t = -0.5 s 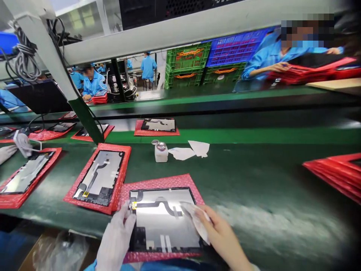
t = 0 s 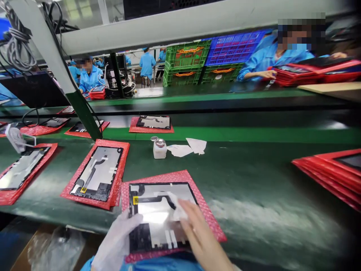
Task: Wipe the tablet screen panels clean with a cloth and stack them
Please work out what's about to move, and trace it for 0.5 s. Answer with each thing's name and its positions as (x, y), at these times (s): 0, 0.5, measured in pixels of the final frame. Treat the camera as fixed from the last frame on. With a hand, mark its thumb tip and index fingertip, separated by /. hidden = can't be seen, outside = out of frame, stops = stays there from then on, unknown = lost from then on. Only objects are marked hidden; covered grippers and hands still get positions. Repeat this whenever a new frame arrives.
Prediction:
white cleaning cloth: (178, 209) (171, 225)
left hand: (142, 215)/(146, 205) (146, 224)/(148, 204)
right hand: (185, 218)/(176, 203) (179, 230)/(166, 222)

